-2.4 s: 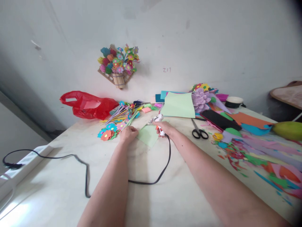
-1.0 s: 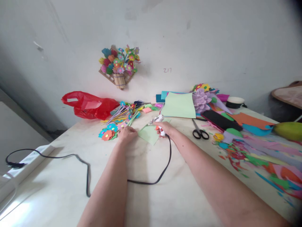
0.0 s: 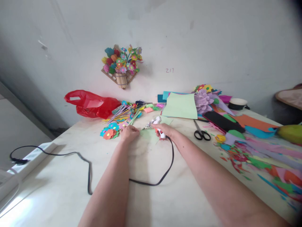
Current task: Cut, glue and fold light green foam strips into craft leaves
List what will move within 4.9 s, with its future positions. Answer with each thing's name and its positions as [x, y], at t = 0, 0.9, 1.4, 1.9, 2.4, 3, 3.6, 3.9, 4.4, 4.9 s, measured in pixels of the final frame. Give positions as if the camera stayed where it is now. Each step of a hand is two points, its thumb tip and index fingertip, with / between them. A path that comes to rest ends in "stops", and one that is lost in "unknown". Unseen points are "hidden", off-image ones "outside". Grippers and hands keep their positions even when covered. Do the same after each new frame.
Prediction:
white corded hot glue gun: [157, 122] [158, 121] [156, 122] [155, 122] [154, 123] [154, 123] [160, 120] [160, 120] [163, 119] [163, 119]
left hand: [138, 133]/[138, 132] [138, 133]/[137, 132] [138, 133]/[137, 132] [138, 133]/[137, 132] [138, 133]/[137, 132] [138, 132]/[137, 132] [139, 134]/[139, 134] [137, 130]/[138, 131] [142, 129]/[141, 125] [145, 129]/[143, 125]
right hand: [151, 124]/[155, 132] [153, 123]/[156, 130] [151, 125]/[154, 132] [151, 126]/[155, 132] [150, 126]/[155, 133] [149, 126]/[153, 134] [155, 124]/[157, 128] [155, 125]/[158, 130] [158, 123]/[160, 128] [158, 123]/[161, 128]

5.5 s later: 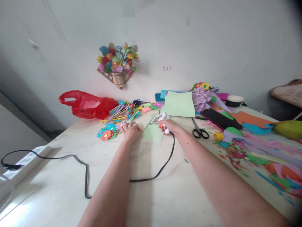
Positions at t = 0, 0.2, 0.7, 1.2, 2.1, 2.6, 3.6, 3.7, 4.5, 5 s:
left hand: [141, 131]/[140, 131] [141, 132]/[140, 132] [139, 133]/[139, 132] [139, 137]/[139, 135] [144, 129]/[142, 123] [144, 132]/[140, 124] [149, 131]/[147, 126] [149, 131]/[146, 127] [141, 129]/[143, 122] [144, 127]/[145, 124]

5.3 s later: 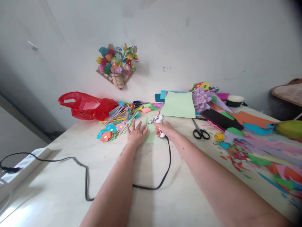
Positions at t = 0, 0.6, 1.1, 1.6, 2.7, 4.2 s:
left hand: [148, 129]/[147, 126] [148, 128]/[147, 128] [147, 129]/[148, 129] [148, 128]/[147, 126] [148, 123]/[148, 121] [148, 120]/[148, 118]

